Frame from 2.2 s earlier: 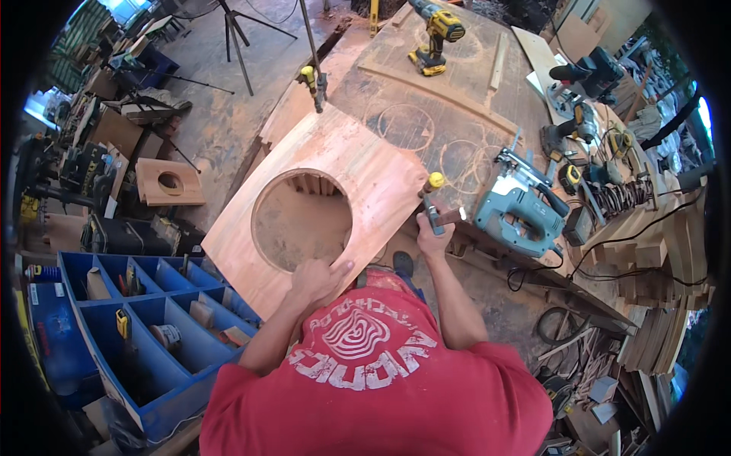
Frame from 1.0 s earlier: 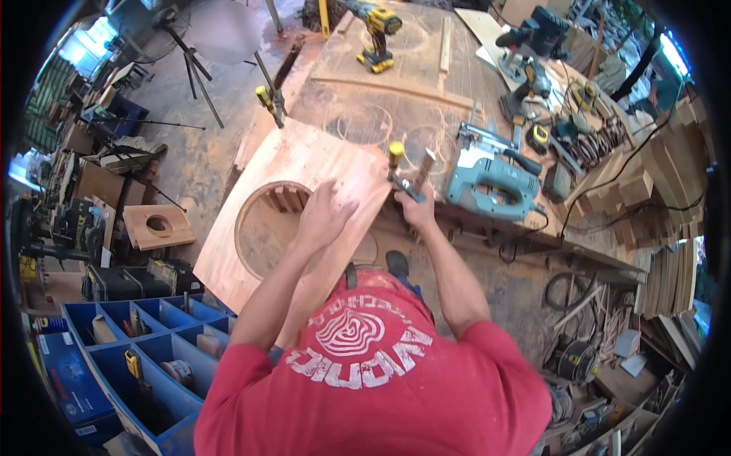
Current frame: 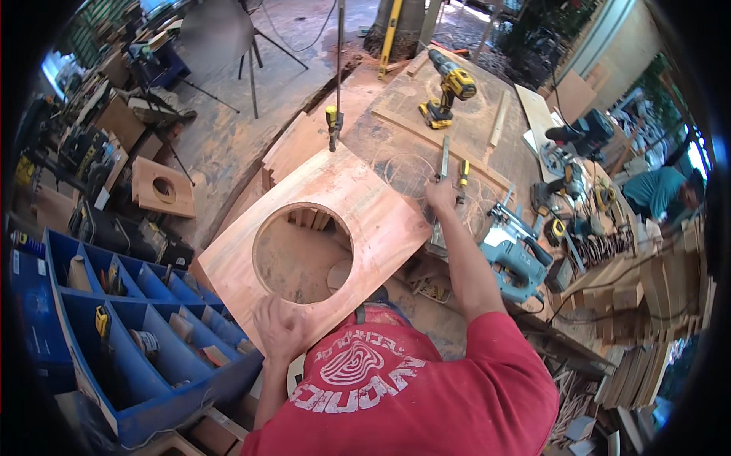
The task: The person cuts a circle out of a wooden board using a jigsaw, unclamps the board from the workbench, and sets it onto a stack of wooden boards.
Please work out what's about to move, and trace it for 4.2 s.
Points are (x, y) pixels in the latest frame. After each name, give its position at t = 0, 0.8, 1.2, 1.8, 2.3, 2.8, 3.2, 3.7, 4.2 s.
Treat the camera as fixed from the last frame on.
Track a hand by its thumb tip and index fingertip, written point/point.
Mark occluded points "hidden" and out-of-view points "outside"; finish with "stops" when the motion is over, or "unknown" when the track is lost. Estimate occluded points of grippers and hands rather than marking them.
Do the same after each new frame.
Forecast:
wooden board with circular cutout: (311, 245) (310, 250) (302, 255) (304, 255) (308, 250) (303, 251) (295, 246) (267, 227) (262, 219)
short bar clamp with yellow handle: (448, 177) (470, 159) stops
long bar clamp with yellow handle: (336, 103) (336, 103) (342, 84) (323, 85) (298, 103) (297, 106) (299, 110) (308, 101) (311, 98)
left hand: (306, 315)/(282, 294) (367, 303)/(346, 266) (369, 295)/(356, 264) (364, 294)/(356, 267) (362, 295)/(354, 268) (367, 295)/(354, 267) (339, 294)/(341, 266) (282, 288)/(292, 262) (266, 284)/(280, 257)
right hand: (434, 183)/(445, 181) (383, 138)/(394, 126) (329, 96)/(332, 104) (320, 101)/(322, 104) (314, 106)/(314, 108) (320, 101)/(323, 102) (321, 108)/(325, 111) (324, 106)/(328, 108) (332, 104)/(338, 105)

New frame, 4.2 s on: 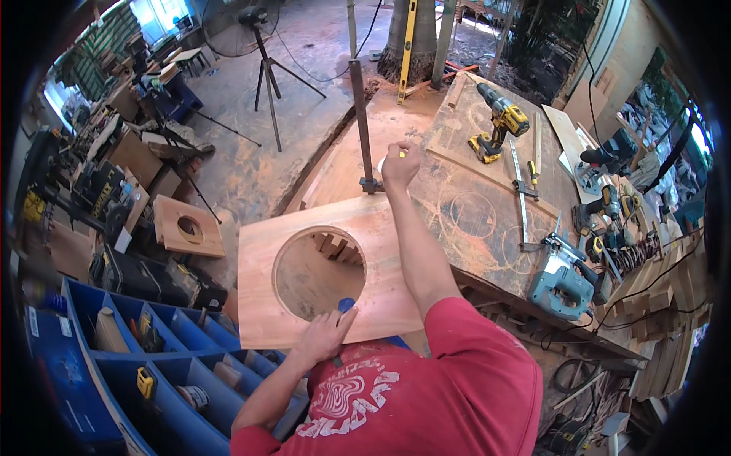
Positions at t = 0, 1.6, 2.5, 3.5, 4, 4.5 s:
wooden board with circular cutout: (326, 271) (295, 227) (317, 257) (249, 278) (260, 257) (281, 240)
long bar clamp with yellow handle: (365, 139) (402, 138) (382, 135) (413, 135) (464, 209) (515, 215)
left hand: (338, 337)/(351, 309) (276, 286)/(305, 269) (308, 331)/(333, 297) (228, 305)/(240, 281) (232, 281)/(241, 262) (248, 265)/(251, 254)
right hand: (390, 145)/(395, 145) (419, 149)/(420, 151) (396, 149)/(396, 149) (456, 143)/(452, 147) (506, 206)/(501, 208) (554, 225)/(544, 226)

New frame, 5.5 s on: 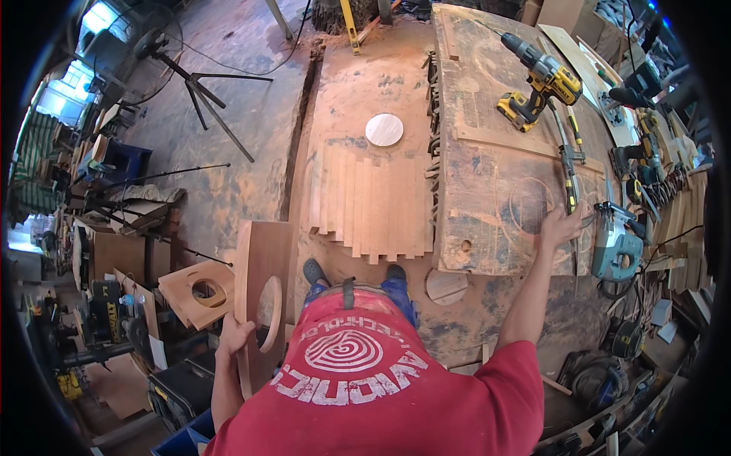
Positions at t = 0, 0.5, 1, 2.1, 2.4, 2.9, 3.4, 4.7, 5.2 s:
wooden board with circular cutout: (263, 302) (233, 210) (205, 217) (339, 54) (365, 40) (367, 81) (383, 78) (424, 94) (422, 101)
second wooden board with circular cutout: hidden hidden hidden hidden hidden hidden hidden (379, 67) (399, 95)
left hand: (252, 325)/(249, 310) (224, 263)/(229, 234) (201, 259)/(211, 230) (305, 71)/(323, 55) outside (453, 41)/(451, 43) (452, 54)/(451, 54) (374, 49)/(374, 55) (404, 94)/(399, 100)
right hand: (562, 203)/(582, 204) (329, 206)/(318, 217) (268, 190)/(261, 194) (331, 69)/(347, 73) (356, 65)/(370, 65) (336, 87)/(346, 95) (359, 89)/(368, 93) (401, 115)/(416, 119) (313, 132)/(321, 146)

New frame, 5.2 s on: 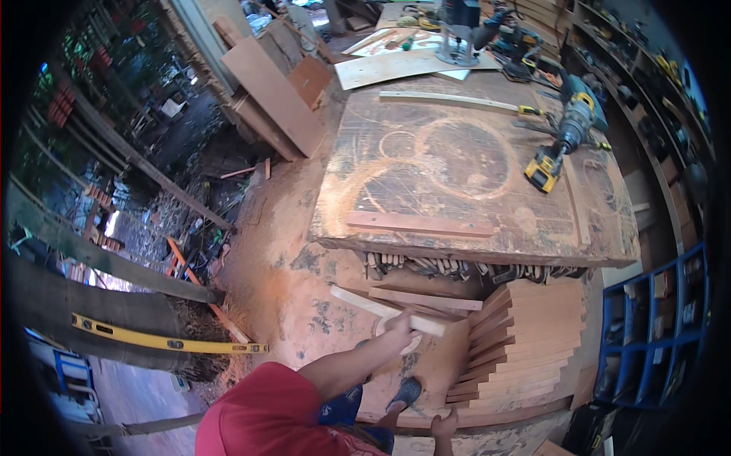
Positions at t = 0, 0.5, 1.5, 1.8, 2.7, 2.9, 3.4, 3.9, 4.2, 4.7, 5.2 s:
second wooden board with circular cutout: (388, 313) (419, 292) (442, 293) (451, 297) (444, 300) stops
uncut wooden board with marked circle: (508, 404) (508, 404) (508, 404) (508, 404) (508, 404) (508, 404) (508, 404) (521, 411) (517, 426) (551, 432) (666, 381)
left hand: (410, 308)/(410, 314) (448, 288)/(445, 293) (427, 304)/(430, 283) (423, 304)/(430, 279) (413, 410)/(418, 400) (418, 393)/(426, 372) (468, 418)/(479, 397) (482, 417)/(488, 394) (479, 432)/(483, 417) (528, 427)/(525, 417) (644, 384)/(641, 374)
right hand: (437, 415)/(454, 403) (433, 426)/(451, 419) (430, 426)/(447, 418) (423, 449)/(440, 444) outside outside outside outside outside outside (578, 421)/(576, 419)

